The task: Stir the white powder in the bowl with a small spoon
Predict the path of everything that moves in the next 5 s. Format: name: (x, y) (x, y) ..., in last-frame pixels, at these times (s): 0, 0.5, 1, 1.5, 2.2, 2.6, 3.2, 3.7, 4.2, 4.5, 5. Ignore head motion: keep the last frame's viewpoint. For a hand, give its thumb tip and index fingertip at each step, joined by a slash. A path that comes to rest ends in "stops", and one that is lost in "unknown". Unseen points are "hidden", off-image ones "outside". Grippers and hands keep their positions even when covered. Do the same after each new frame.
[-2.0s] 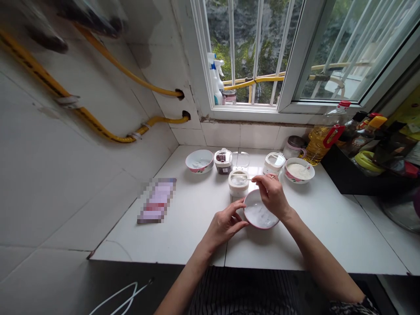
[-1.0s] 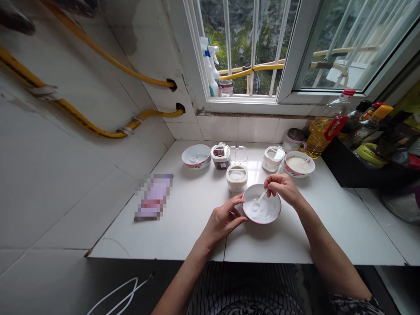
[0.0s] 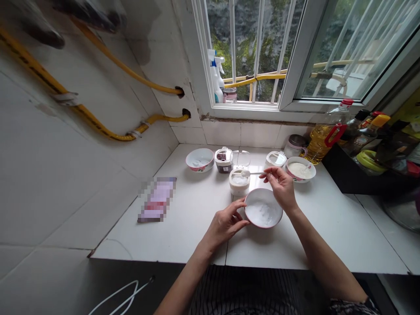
small white plastic spoon: (253, 173) (260, 193) (259, 201) (261, 198) (249, 178) (259, 198) (258, 198) (260, 197) (252, 175) (255, 176) (258, 201)
right hand: (266, 172)/(265, 173) (271, 184)/(266, 186) (267, 194)/(262, 197) (271, 187)/(267, 189) (261, 179)/(255, 181) (268, 190)/(265, 194) (268, 189)/(265, 190) (271, 187)/(267, 188) (264, 175)/(260, 175) (269, 178)/(264, 178) (265, 193)/(262, 197)

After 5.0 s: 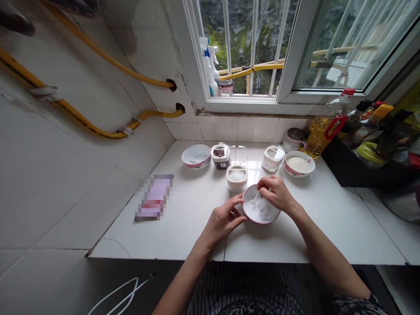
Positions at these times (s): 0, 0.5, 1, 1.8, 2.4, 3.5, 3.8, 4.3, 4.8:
small white plastic spoon: (257, 197) (258, 196) (258, 194) (258, 194) (249, 173) (256, 196) (257, 195) (257, 195) (251, 171)
right hand: (264, 188)/(260, 193) (266, 186)/(263, 189) (267, 186)/(263, 188) (267, 183)/(264, 185) (261, 172)/(257, 173) (263, 189)/(259, 193) (267, 184)/(264, 186) (267, 183)/(265, 185) (262, 172)/(260, 172)

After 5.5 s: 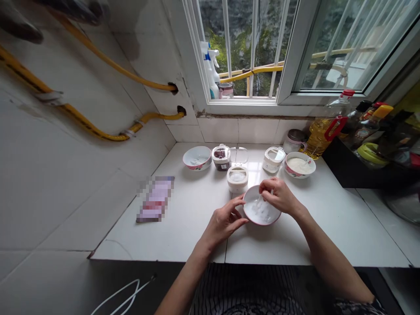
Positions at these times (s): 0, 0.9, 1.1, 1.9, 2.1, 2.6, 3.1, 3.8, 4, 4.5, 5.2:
small white plastic spoon: (259, 199) (257, 189) (252, 175) (258, 195) (255, 198) (259, 196) (259, 195) (259, 198) (259, 196) (247, 172) (243, 174)
right hand: (265, 191)/(262, 197) (269, 179)/(267, 180) (266, 172)/(264, 172) (266, 188)/(261, 192) (263, 190)/(259, 194) (268, 187)/(263, 190) (267, 187)/(263, 192) (268, 186)/(264, 188) (270, 184)/(267, 185) (258, 172)/(253, 173) (256, 175)/(249, 178)

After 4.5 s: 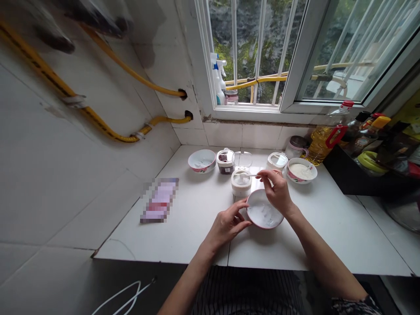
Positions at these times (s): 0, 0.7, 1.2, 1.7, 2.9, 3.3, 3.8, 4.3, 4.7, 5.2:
small white plastic spoon: (251, 176) (248, 177) (262, 189) (260, 197) (260, 199) (259, 204) (261, 203) (264, 200) (260, 203) (263, 199)
right hand: (262, 176)/(257, 177) (260, 179)/(253, 182) (273, 183)/(269, 183) (267, 193)/(263, 196) (270, 193)/(262, 197) (267, 197)/(260, 201) (266, 196)/(261, 202) (272, 192)/(268, 195) (268, 196)/(263, 201) (272, 191)/(269, 192)

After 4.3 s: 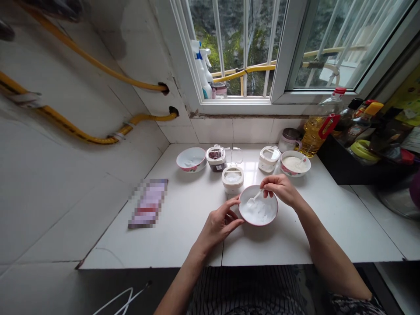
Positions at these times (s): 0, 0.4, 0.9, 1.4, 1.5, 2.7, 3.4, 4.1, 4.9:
small white plastic spoon: (256, 196) (253, 200) (256, 195) (253, 201) (252, 202) (249, 175) (257, 199) (253, 203) (258, 194)
right hand: (265, 187)/(261, 191) (260, 192)/(255, 197) (265, 186)/(262, 188) (260, 193)/(257, 195) (262, 191)/(258, 193) (263, 175)/(259, 175) (264, 189)/(259, 193) (260, 196)/(253, 202) (270, 184)/(265, 185)

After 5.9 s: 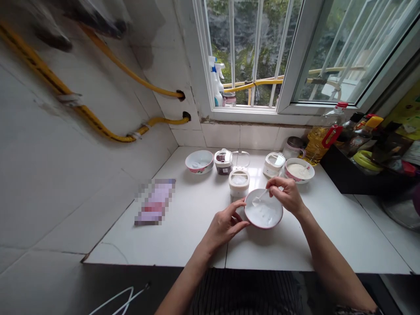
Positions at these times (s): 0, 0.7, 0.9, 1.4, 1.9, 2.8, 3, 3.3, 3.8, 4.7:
small white plastic spoon: (262, 195) (260, 201) (259, 200) (260, 201) (255, 177) (258, 206) (261, 203) (262, 199) (254, 176) (262, 199)
right hand: (271, 188)/(266, 191) (269, 192)/(263, 196) (268, 192)/(264, 196) (269, 190)/(264, 194) (269, 176)/(266, 176) (265, 200)/(260, 205) (269, 193)/(264, 197) (271, 189)/(268, 192) (266, 176)/(263, 175) (269, 192)/(265, 196)

